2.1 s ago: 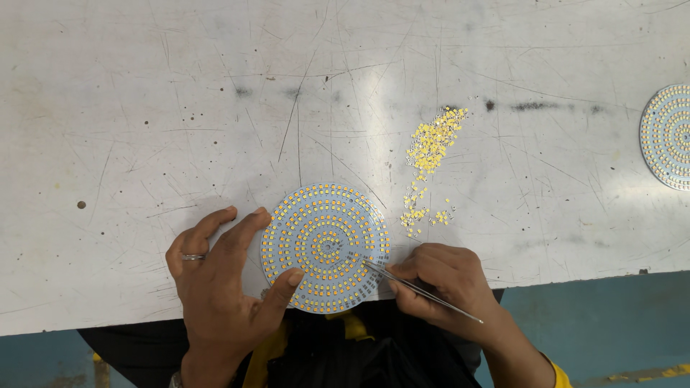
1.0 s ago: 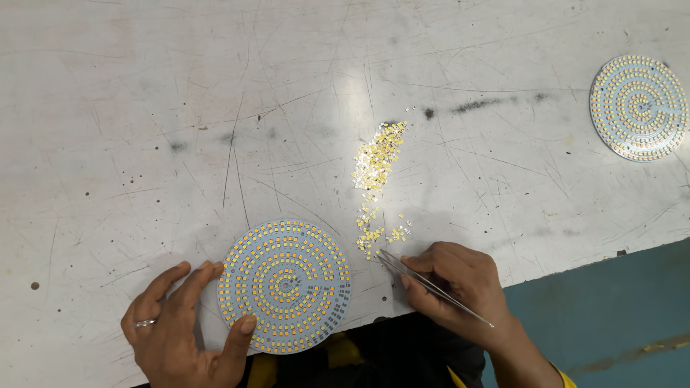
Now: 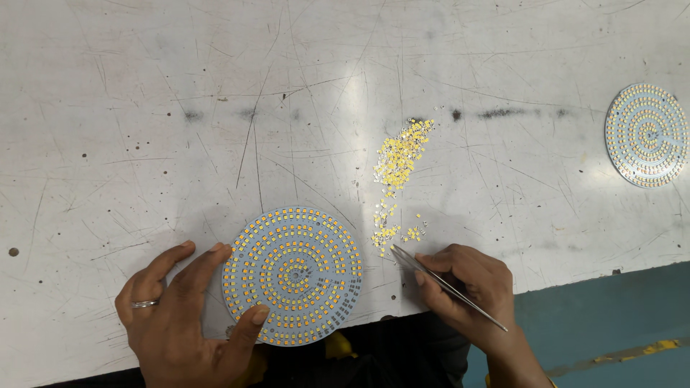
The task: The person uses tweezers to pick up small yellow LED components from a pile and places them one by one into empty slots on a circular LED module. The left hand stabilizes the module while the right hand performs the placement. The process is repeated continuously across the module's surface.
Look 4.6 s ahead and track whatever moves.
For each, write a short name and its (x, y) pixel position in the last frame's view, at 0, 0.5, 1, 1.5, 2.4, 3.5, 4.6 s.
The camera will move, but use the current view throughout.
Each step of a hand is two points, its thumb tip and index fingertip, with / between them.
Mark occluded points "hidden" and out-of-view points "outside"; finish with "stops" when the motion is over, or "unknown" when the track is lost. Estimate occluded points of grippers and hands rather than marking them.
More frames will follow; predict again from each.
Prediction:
metal tweezers: (448, 288) (480, 254) (453, 284) (416, 299) (467, 279) (431, 288) (460, 252)
left hand: (266, 298)/(216, 255) (274, 295)/(226, 243) (294, 282)/(244, 229) (300, 290)/(252, 234) (292, 291)/(242, 242) (300, 290)/(249, 236) (298, 269)/(248, 216)
right hand: (418, 273)/(426, 261) (496, 249)/(486, 260) (423, 276)/(425, 266) (380, 288)/(388, 275) (437, 262)/(445, 253) (399, 283)/(403, 270) (438, 240)/(445, 233)

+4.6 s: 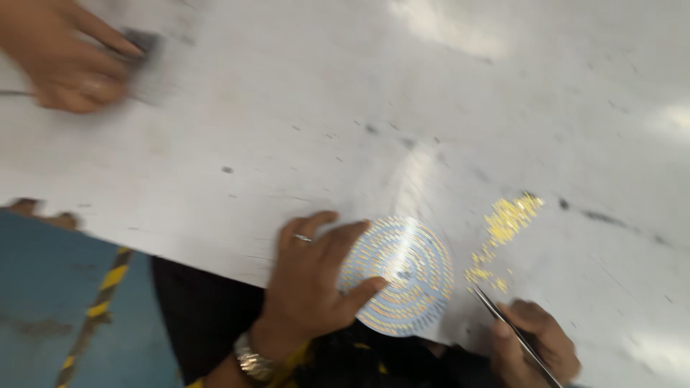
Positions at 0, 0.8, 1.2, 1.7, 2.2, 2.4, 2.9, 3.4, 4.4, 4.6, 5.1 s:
metal tweezers: (517, 337) (527, 360) (497, 361) (491, 378) (500, 382) (500, 386) (502, 382) (484, 368) (503, 297) (505, 276) (517, 250)
left hand: (385, 282)/(361, 223) (360, 259)/(339, 204) (363, 274)/(341, 211) (360, 283)/(338, 216) (362, 285)/(342, 218) (364, 285)/(343, 218) (368, 284)/(348, 217) (384, 275)/(363, 208) (390, 231)/(375, 179) (378, 231)/(363, 177) (292, 349)/(283, 365)
right hand: (499, 316)/(506, 314) (500, 335)/(502, 329) (469, 336)/(478, 330) (462, 349)/(476, 340) (469, 349)/(484, 346) (468, 356)/(482, 352) (469, 353)/(483, 346) (454, 350)/(462, 339) (475, 282)/(476, 272) (480, 263)/(481, 254) (491, 235)/(492, 232)

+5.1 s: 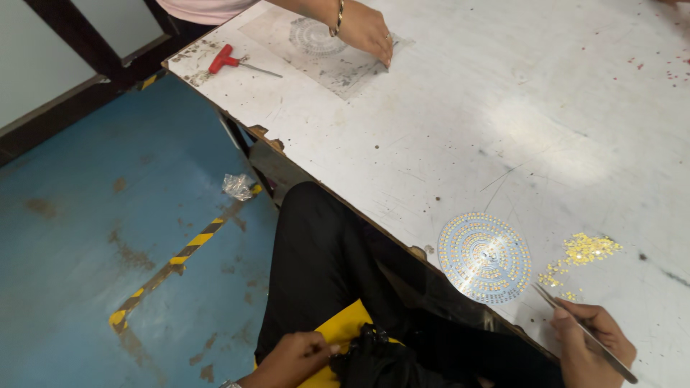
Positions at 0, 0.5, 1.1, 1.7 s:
metal tweezers: (586, 333) (575, 339) (544, 361) (552, 365)
left hand: (341, 344)/(326, 359) (330, 330)/(316, 362) (326, 341)/(309, 371) (326, 346)/(308, 375)
right hand: (560, 310)/(561, 308) (561, 327)/(562, 330) (540, 357)/(532, 340) (550, 366)/(550, 360)

